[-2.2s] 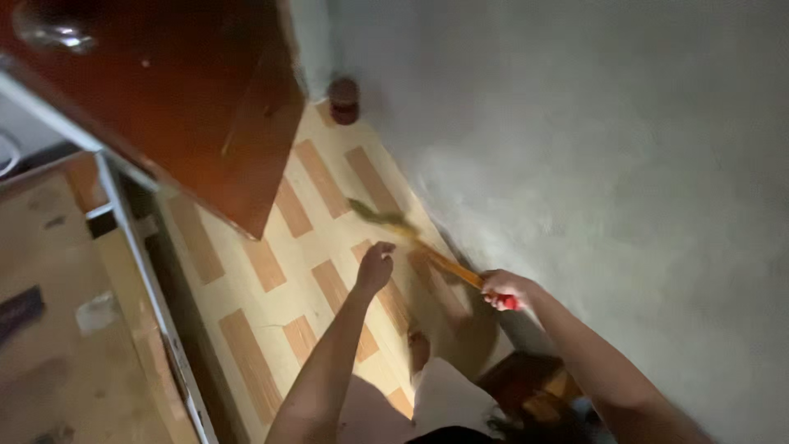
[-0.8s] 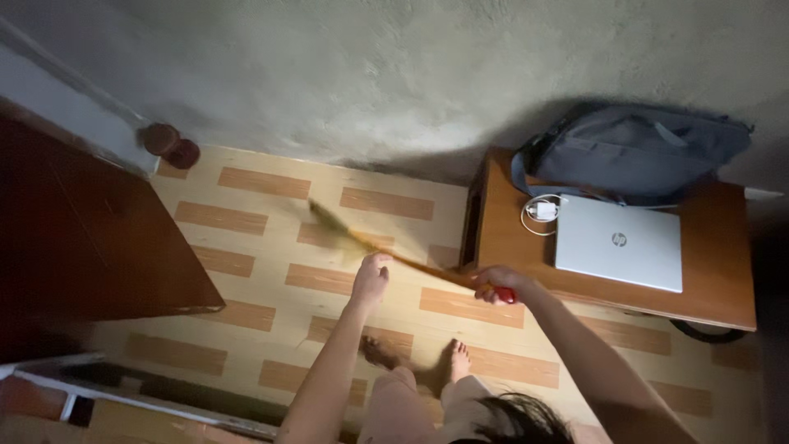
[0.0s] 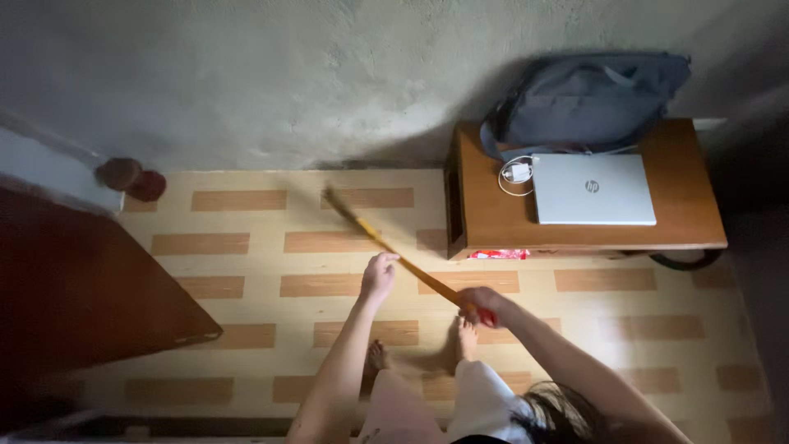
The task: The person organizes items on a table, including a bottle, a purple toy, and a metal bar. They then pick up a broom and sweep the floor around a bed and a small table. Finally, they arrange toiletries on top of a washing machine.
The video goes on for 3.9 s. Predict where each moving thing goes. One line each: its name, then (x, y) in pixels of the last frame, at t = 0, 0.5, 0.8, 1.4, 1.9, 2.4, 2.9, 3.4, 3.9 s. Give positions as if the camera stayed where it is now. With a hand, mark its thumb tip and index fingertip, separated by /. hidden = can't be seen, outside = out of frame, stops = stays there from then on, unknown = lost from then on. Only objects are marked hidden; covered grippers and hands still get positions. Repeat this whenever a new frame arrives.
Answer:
orange-handled broom: (397, 258) (412, 282) (378, 242) (296, 250) (298, 193) (233, 266) (248, 197) (161, 227) (168, 244)
left hand: (392, 267)/(398, 260) (412, 271)/(419, 266) (364, 260)/(370, 254) (292, 270)/(302, 269) (247, 237)/(260, 237) (205, 241)/(214, 242) (201, 240)/(206, 234) (166, 277)/(168, 266) (164, 254)/(165, 251)
right hand: (459, 302)/(459, 306) (436, 309)/(443, 314) (411, 297)/(411, 302) (308, 290)/(308, 295) (329, 232)/(335, 231) (289, 249)/(285, 257) (271, 227)/(267, 232) (221, 194)/(215, 198) (200, 231)/(205, 229)

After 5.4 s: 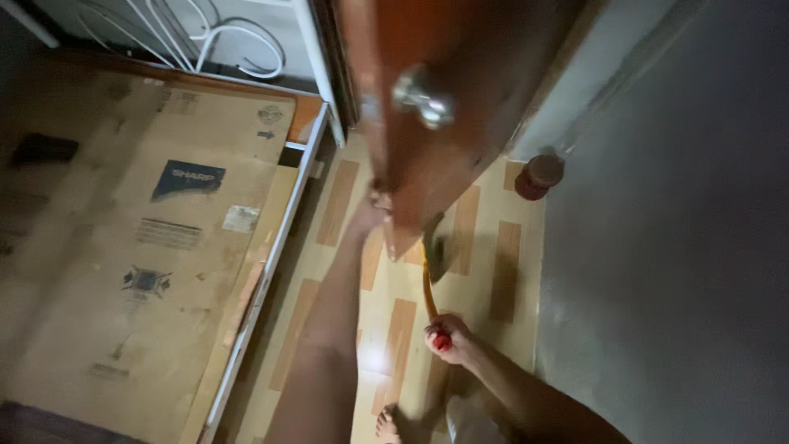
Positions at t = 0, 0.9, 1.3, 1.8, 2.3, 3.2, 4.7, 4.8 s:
orange-handled broom: (427, 277) (265, 404) outside (328, 354) outside outside (286, 407) outside
brown wooden door with metal knob: (456, 92) (519, 269) stops
left hand: (390, 211)/(378, 175) (274, 442)/(269, 419) outside outside outside outside outside outside
right hand: (431, 320)/(436, 323) outside outside (357, 366)/(362, 363) outside outside (318, 437)/(323, 432) outside

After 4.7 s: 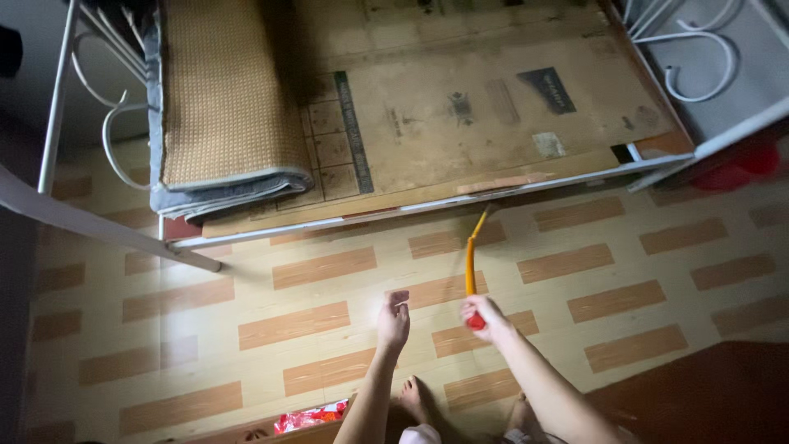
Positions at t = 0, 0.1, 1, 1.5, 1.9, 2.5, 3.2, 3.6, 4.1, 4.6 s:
orange-handled broom: (470, 259) (442, 273) (376, 317) (342, 321) (349, 282) (513, 298) (488, 290) (530, 322) outside (609, 329)
left hand: (400, 304)/(403, 294) (390, 302)/(393, 293) (332, 340)/(337, 330) (344, 325)/(347, 316) (362, 325)/(368, 318) (435, 314)/(442, 309) (459, 317)/(463, 310) (471, 330)/(472, 328) (430, 390)/(431, 385) (492, 339)/(496, 337)
right hand: (463, 297)/(468, 299) (452, 317)/(457, 317) (446, 337)/(444, 347) (392, 358)/(404, 359) (387, 307)/(390, 314) (513, 352)/(522, 360) (568, 360)/(554, 344) (542, 362)/(553, 371) (530, 404)/(533, 408) (590, 368)/(594, 370)

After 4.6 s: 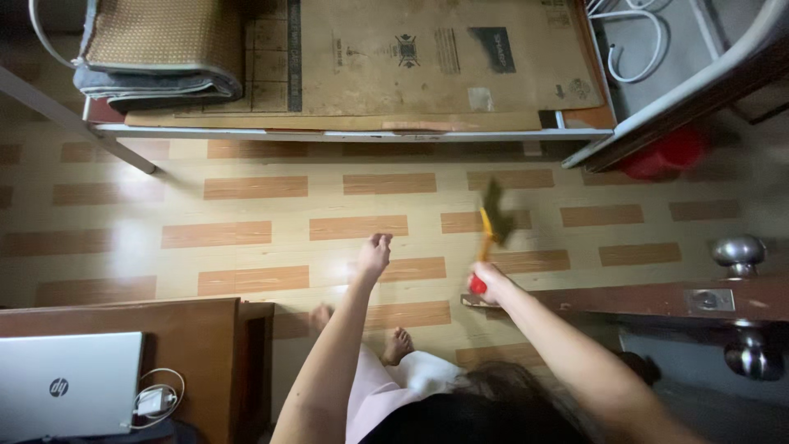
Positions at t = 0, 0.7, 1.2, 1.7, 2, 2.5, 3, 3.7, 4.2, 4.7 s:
orange-handled broom: (487, 239) (305, 146) (440, 142) (416, 123) (428, 137) (525, 158) (526, 161) (526, 180) (424, 220) (515, 222)
left hand: (385, 236)/(392, 237) (320, 163)/(328, 160) (375, 157)/(383, 158) (420, 144)/(425, 150) (430, 167)/(436, 171) (480, 186)/(485, 191) (499, 188)/(506, 192) (453, 177)/(459, 182) (426, 183)/(431, 189) (445, 212)/(451, 217)
right hand: (464, 271)/(467, 273) (332, 169)/(335, 170) (455, 188)/(453, 187) (437, 176)/(442, 180) (447, 161)/(448, 163) (527, 197)/(528, 202) (515, 204)/(515, 198) (500, 222)/(506, 220) (466, 251)/(458, 254) (486, 260)/(490, 258)

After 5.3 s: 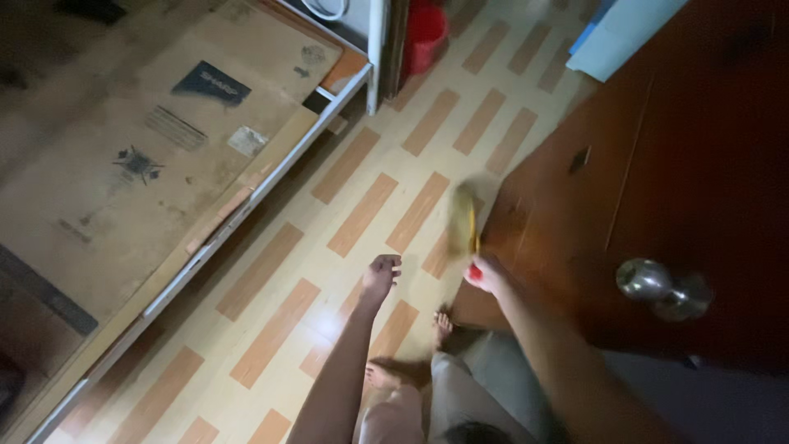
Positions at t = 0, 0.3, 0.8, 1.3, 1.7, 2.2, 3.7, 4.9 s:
orange-handled broom: (472, 237) (480, 192) (456, 214) (366, 266) (399, 197) (339, 178) (378, 183) (447, 209)
left hand: (387, 256)/(396, 258) (394, 253)/(404, 255) (394, 241)/(406, 243) (365, 218)/(374, 219) (346, 221)/(356, 219) (349, 174)/(356, 173) (405, 174)/(414, 179) (405, 203)/(413, 207)
right hand: (471, 252)/(471, 257) (461, 254)/(470, 252) (459, 235)/(464, 239) (387, 276)/(389, 279) (420, 207)/(421, 210) (391, 193)/(391, 194) (436, 202)/(434, 207) (467, 242)/(471, 243)

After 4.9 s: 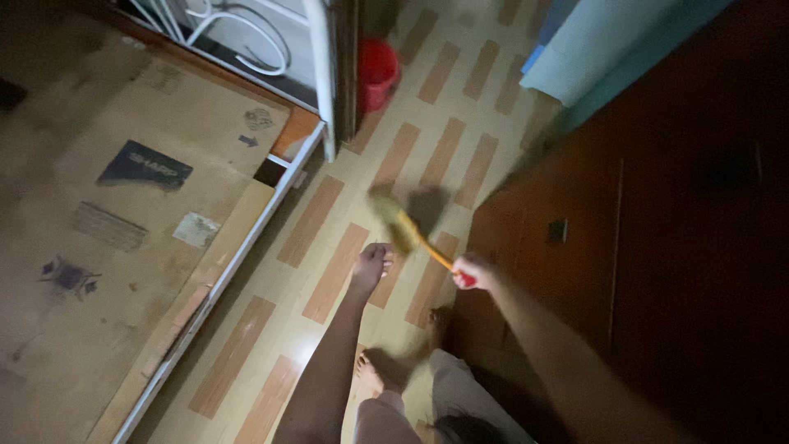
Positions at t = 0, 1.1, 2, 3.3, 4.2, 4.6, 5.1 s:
orange-handled broom: (423, 243) (432, 163) (402, 97) (489, 83) (451, 95) (478, 98) (493, 73)
left hand: (381, 248)/(389, 249) (391, 178)/(401, 183) (422, 116)/(429, 122) (458, 99)/(460, 111) (423, 90)/(427, 104) stops
right hand: (449, 272)/(453, 272) (436, 203)/(440, 207) (440, 123)/(438, 126) (463, 161)/(464, 164) (450, 131)/(448, 135) (460, 107)/(457, 107) (479, 105)/(476, 105)

